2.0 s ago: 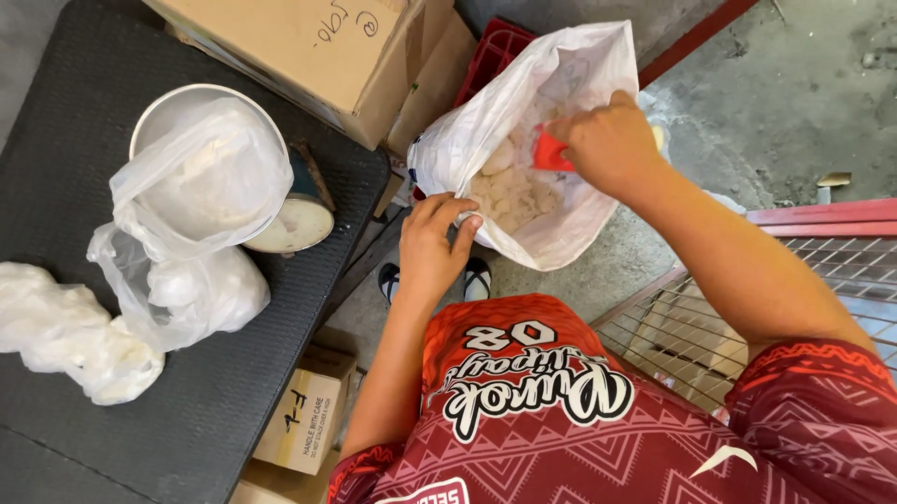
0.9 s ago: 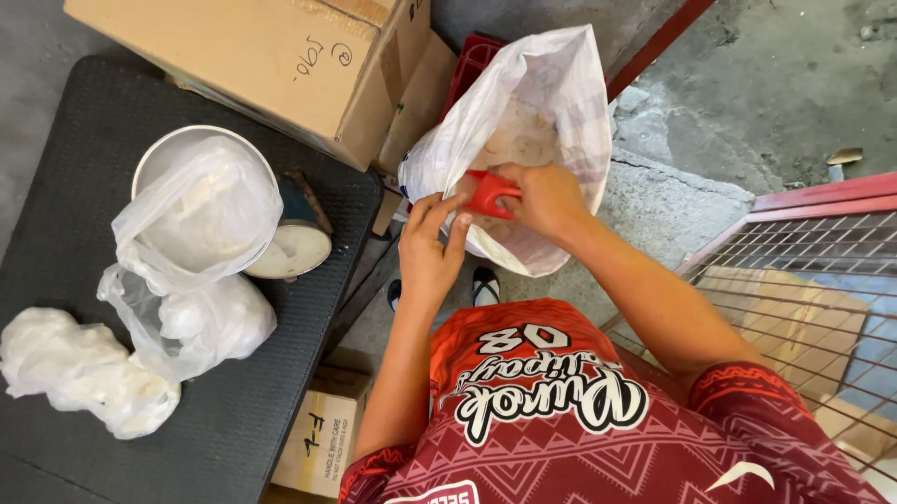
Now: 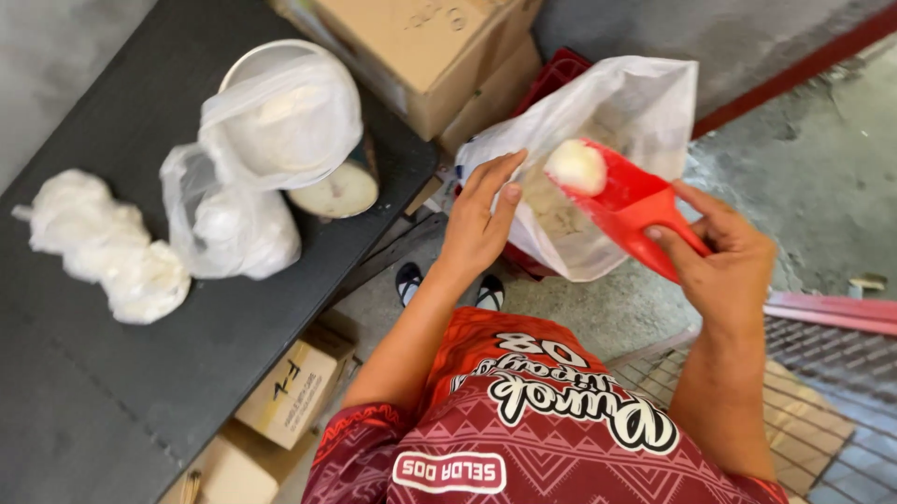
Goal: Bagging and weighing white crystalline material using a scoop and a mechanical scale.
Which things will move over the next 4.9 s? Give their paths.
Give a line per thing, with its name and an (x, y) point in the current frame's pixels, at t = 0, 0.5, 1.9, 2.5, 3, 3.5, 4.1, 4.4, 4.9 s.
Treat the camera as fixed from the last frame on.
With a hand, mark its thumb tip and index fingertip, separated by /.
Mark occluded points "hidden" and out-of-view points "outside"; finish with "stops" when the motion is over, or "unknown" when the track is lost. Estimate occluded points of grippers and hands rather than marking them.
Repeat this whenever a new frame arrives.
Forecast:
red plastic scoop: (626, 204) (511, 190) (312, 123) (287, 141) (341, 151) (539, 172) (661, 208) (617, 195) (617, 199)
left hand: (514, 185)/(519, 153) (374, 185)/(357, 149) (257, 174)/(235, 132) (276, 180)/(233, 123) (259, 184)/(223, 141) (478, 198)/(474, 151) (573, 230)/(576, 193) (566, 218)/(568, 181) (553, 220)/(542, 195)
right hand: (650, 232)/(675, 189) (547, 209)/(560, 153) (320, 96)/(323, 101) (310, 154)/(289, 121) (376, 170)/(371, 115) (572, 197)/(598, 149) (664, 237)/(709, 193) (615, 229)/(618, 188) (626, 219)/(615, 193)

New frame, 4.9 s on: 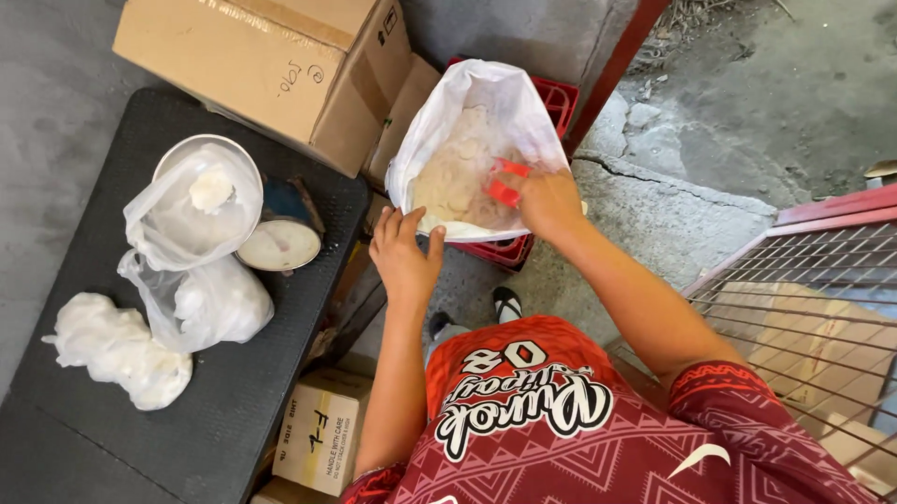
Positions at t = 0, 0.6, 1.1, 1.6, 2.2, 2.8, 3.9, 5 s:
red plastic scoop: (506, 182) (481, 181) (482, 189) (474, 193) (480, 195) (277, 271) (164, 257) (332, 191)
left hand: (439, 229)/(420, 210) (459, 237)/(439, 210) (459, 244)/(438, 213) (459, 244)/(436, 213) (409, 240)/(366, 209) (242, 308)/(189, 292) (190, 294)/(153, 275) (321, 243)/(273, 210)
right hand: (522, 198)/(502, 178) (507, 203)/(488, 183) (500, 205)/(491, 185) (494, 213)/(473, 181) (519, 216)/(502, 173) (317, 277)/(277, 241) (177, 250)/(162, 260) (365, 204)/(344, 163)

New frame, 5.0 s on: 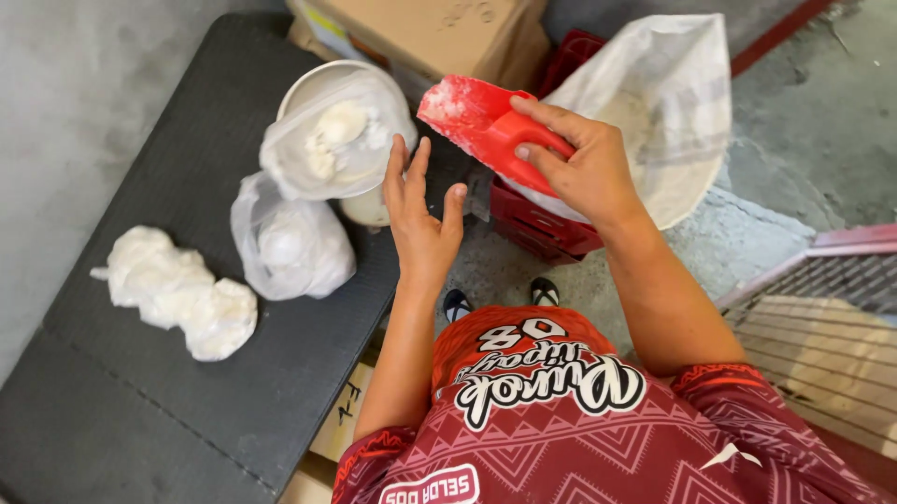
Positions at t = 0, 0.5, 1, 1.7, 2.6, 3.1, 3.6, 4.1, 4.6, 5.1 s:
red plastic scoop: (493, 130) (667, 117) (666, 180) (624, 134) (616, 153) (611, 172) (599, 171) (608, 178) stops
left hand: (460, 186)/(425, 140) (592, 181)/(577, 132) (585, 185)/(589, 147) (579, 182)/(581, 138) (576, 181)/(575, 138) (572, 179)/(572, 135) (570, 182)/(570, 136) (567, 183)/(576, 137) stops
right hand: (523, 150)/(518, 100) (684, 143)/(707, 91) (682, 190)/(678, 153) (633, 157)/(635, 156) (628, 168)/(636, 167) (632, 177)/(635, 171) (616, 189)/(626, 175) (617, 193)/(632, 177) (631, 188)/(640, 180) (616, 196)/(629, 184)

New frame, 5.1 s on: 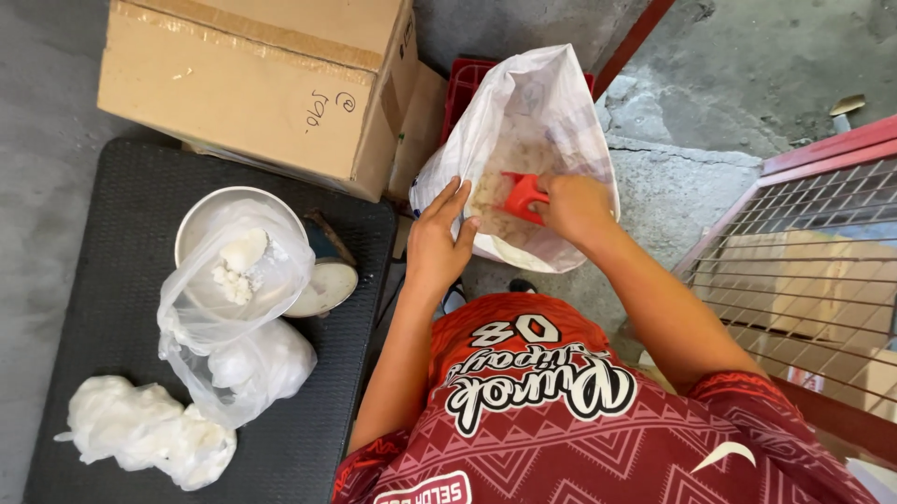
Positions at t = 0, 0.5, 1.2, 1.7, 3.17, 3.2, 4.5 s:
red plastic scoop: (524, 197) (555, 189) (502, 203) (379, 260) (180, 306) (180, 307) (522, 176)
left hand: (475, 223)/(467, 181) (471, 207)/(459, 175) (448, 240)/(419, 209) (323, 312)/(281, 291) (220, 366)/(167, 347) (219, 366)/(165, 348) (440, 243)/(399, 201)
right hand: (531, 210)/(540, 195) (577, 208)/(596, 192) (537, 222)/(548, 208) (417, 270)/(430, 258) (198, 308)/(204, 285) (195, 308)/(204, 284) (552, 195)/(569, 192)

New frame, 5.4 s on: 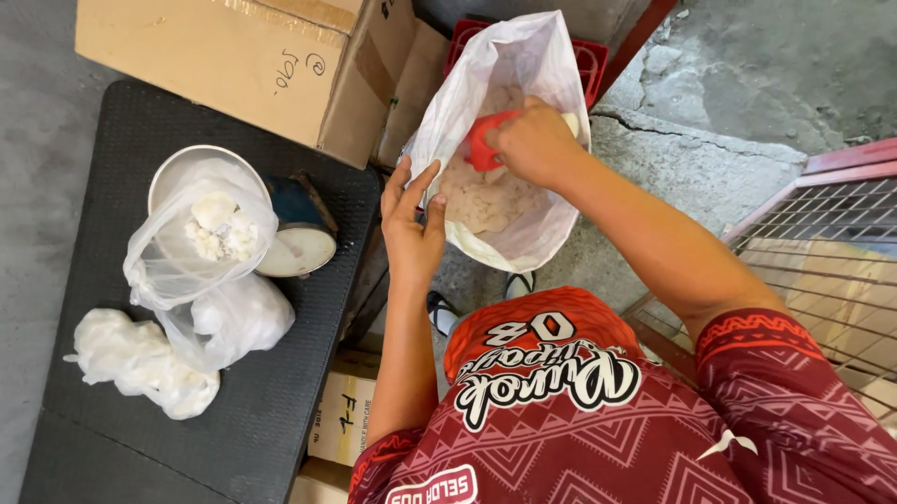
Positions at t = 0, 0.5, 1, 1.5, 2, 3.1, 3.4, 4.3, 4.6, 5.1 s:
red plastic scoop: (486, 141) (491, 171) (477, 181) (471, 193) (514, 185) (290, 214) (258, 228) (169, 229) (191, 221) (209, 233)
left hand: (441, 198)/(436, 165) (441, 195)/(442, 166) (439, 200)/(440, 168) (438, 198)/(443, 168) (428, 184)/(424, 150) (258, 257)/(202, 229) (229, 278)/(181, 252) (219, 279)/(181, 259) (215, 279)/(175, 257) (180, 299)/(123, 284)
right hand: (506, 153)/(508, 150) (518, 179)/(514, 165) (496, 194)/(500, 177) (488, 205)/(495, 190) (536, 204)/(555, 186) (322, 224)/(344, 204) (282, 237)/(302, 215) (192, 233)/(194, 229) (211, 222)/(216, 223) (234, 241)/(250, 219)

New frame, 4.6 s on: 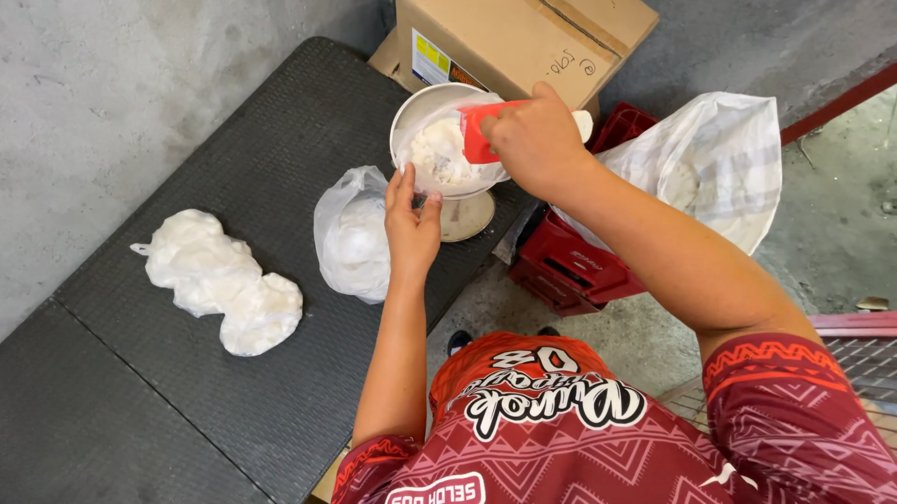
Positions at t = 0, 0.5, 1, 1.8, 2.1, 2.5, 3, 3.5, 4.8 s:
red plastic scoop: (485, 132) (502, 145) (624, 155) (818, 203) (751, 216) (691, 234) (679, 217) (672, 218) (744, 197)
left hand: (436, 195)/(412, 162) (445, 189)/(415, 152) (549, 184)/(540, 138) (688, 210)/(696, 182) (679, 227)/(693, 201) (673, 229)/(683, 201) (669, 231)/(683, 200) (669, 231)/(682, 201) (647, 196)/(658, 159)
right hand: (504, 139)/(505, 142) (525, 160)/(546, 149) (649, 179)/(665, 172) (837, 227)/(862, 228) (767, 233)/(782, 226) (702, 246)/(712, 239) (687, 232)/(700, 226) (680, 232)/(690, 228) (777, 223)/(792, 213)

